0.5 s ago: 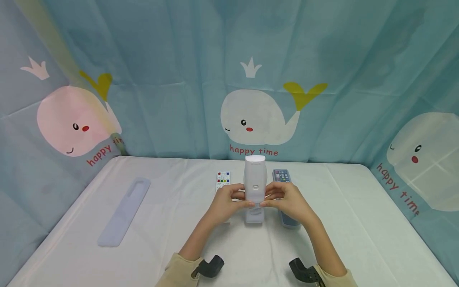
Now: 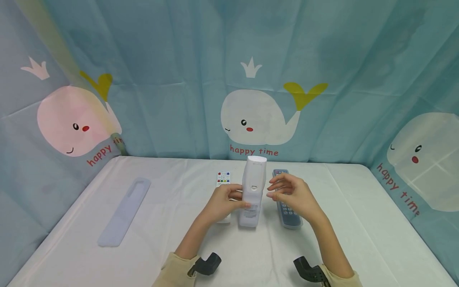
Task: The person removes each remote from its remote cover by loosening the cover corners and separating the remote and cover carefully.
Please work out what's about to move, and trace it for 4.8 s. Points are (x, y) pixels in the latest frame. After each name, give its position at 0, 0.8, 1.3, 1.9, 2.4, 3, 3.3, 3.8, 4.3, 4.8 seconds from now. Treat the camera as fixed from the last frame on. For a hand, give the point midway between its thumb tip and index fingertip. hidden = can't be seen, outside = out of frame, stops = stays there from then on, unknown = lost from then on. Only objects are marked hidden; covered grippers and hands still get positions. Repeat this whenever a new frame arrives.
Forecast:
white remote control: (253, 190) (259, 202) (260, 202) (262, 200) (262, 196) (262, 196) (263, 196) (264, 195) (267, 194) (268, 192)
left hand: (246, 199) (248, 209) (247, 206) (246, 203) (230, 204) (226, 209) stops
right hand: (266, 190) (271, 180) (272, 183) (277, 182) (281, 179) (280, 179) (282, 178) (284, 178) stops

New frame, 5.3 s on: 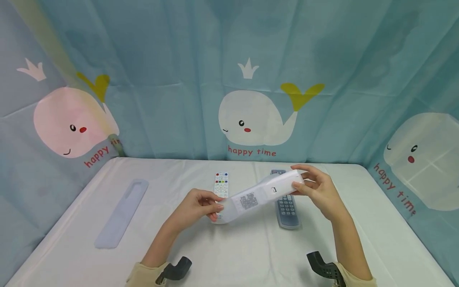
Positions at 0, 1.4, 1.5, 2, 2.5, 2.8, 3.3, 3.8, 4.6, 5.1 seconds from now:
white remote control: (269, 191) (270, 187) (270, 187) (270, 185) (273, 184) (275, 184) (276, 183) (277, 182) (278, 179) (281, 179)
translucent silicone remote cover: (251, 199) (250, 202) (250, 203) (249, 204) (250, 205) (250, 205) (250, 205) (248, 204) (245, 204) (242, 205)
left hand: (218, 208) (228, 207) (229, 207) (232, 209) (231, 212) (232, 213) (231, 214) (229, 212) (226, 212) (223, 212)
right hand: (289, 177) (290, 169) (289, 169) (290, 167) (294, 165) (297, 165) (300, 164) (302, 164) (303, 162) (307, 162)

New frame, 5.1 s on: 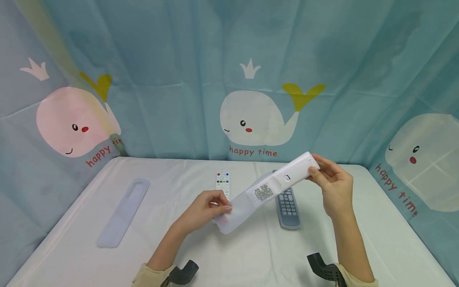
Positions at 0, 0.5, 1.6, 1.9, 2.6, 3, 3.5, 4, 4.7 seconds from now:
white remote control: (283, 179) (284, 178) (272, 182) (271, 181) (275, 179) (279, 177) (278, 177) (275, 181) (267, 183)
translucent silicone remote cover: (244, 205) (244, 208) (235, 214) (233, 213) (228, 213) (224, 215) (222, 208) (213, 203) (186, 205)
left hand: (225, 211) (229, 214) (231, 212) (229, 211) (223, 207) (222, 208) (217, 202) (208, 197) (181, 198)
right hand: (308, 162) (308, 160) (293, 167) (293, 167) (298, 165) (302, 163) (299, 164) (289, 167) (277, 173)

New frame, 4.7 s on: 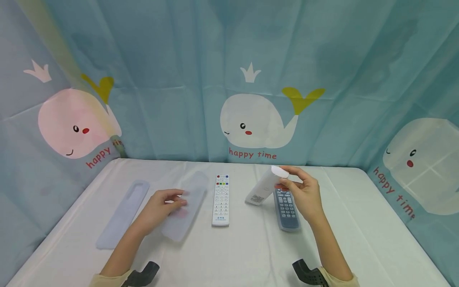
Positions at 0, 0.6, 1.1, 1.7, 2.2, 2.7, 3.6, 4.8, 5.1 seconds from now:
white remote control: (266, 185) (265, 185) (261, 191) (256, 196) (255, 200) stops
translucent silicone remote cover: (186, 206) (167, 210) (163, 211) (160, 209) (158, 210) stops
left hand: (181, 200) (161, 202) (156, 204) (151, 202) (147, 203) (144, 205) (138, 214) (186, 207) (208, 203)
right hand: (277, 175) (273, 180) (266, 193) (260, 204) (258, 210) (256, 213) (258, 215) (274, 206) (280, 204)

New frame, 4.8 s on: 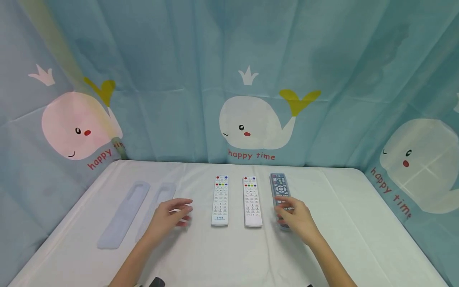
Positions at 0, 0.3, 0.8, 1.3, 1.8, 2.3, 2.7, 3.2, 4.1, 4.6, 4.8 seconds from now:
black remote control: (283, 201) (283, 201) (283, 201) (283, 201) (283, 201) (283, 201) (284, 201) (285, 200) (286, 194) (286, 190) (287, 188)
translucent silicone remote cover: (283, 203) (283, 203) (283, 203) (283, 203) (283, 203) (283, 202) (284, 203) (285, 201) (286, 195) (286, 191) (287, 189)
left hand: (186, 207) (207, 203) (237, 197) (263, 193) (274, 195) (274, 199) (274, 202) (275, 200) (275, 193) (274, 185) (275, 183)
right hand: (272, 205) (278, 203) (286, 198) (288, 192) (288, 191) (287, 195) (286, 197) (288, 194) (291, 190) (292, 186) (295, 183)

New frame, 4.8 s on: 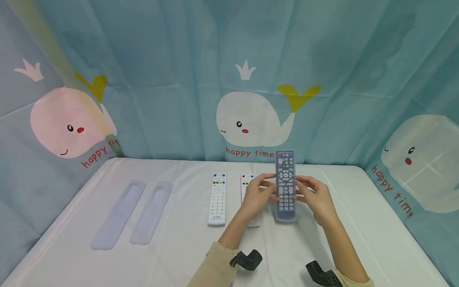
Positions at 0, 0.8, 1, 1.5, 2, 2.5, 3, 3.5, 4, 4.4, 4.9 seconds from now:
black remote control: (285, 187) (287, 196) (287, 197) (284, 197) (284, 199) (284, 200) (285, 201) (285, 202) stops
translucent silicone remote cover: (285, 188) (287, 198) (287, 198) (284, 198) (284, 201) (284, 202) (285, 203) (285, 204) stops
left hand: (273, 181) (276, 184) (275, 183) (272, 179) (273, 179) (275, 177) (278, 173) (281, 173) (279, 174) stops

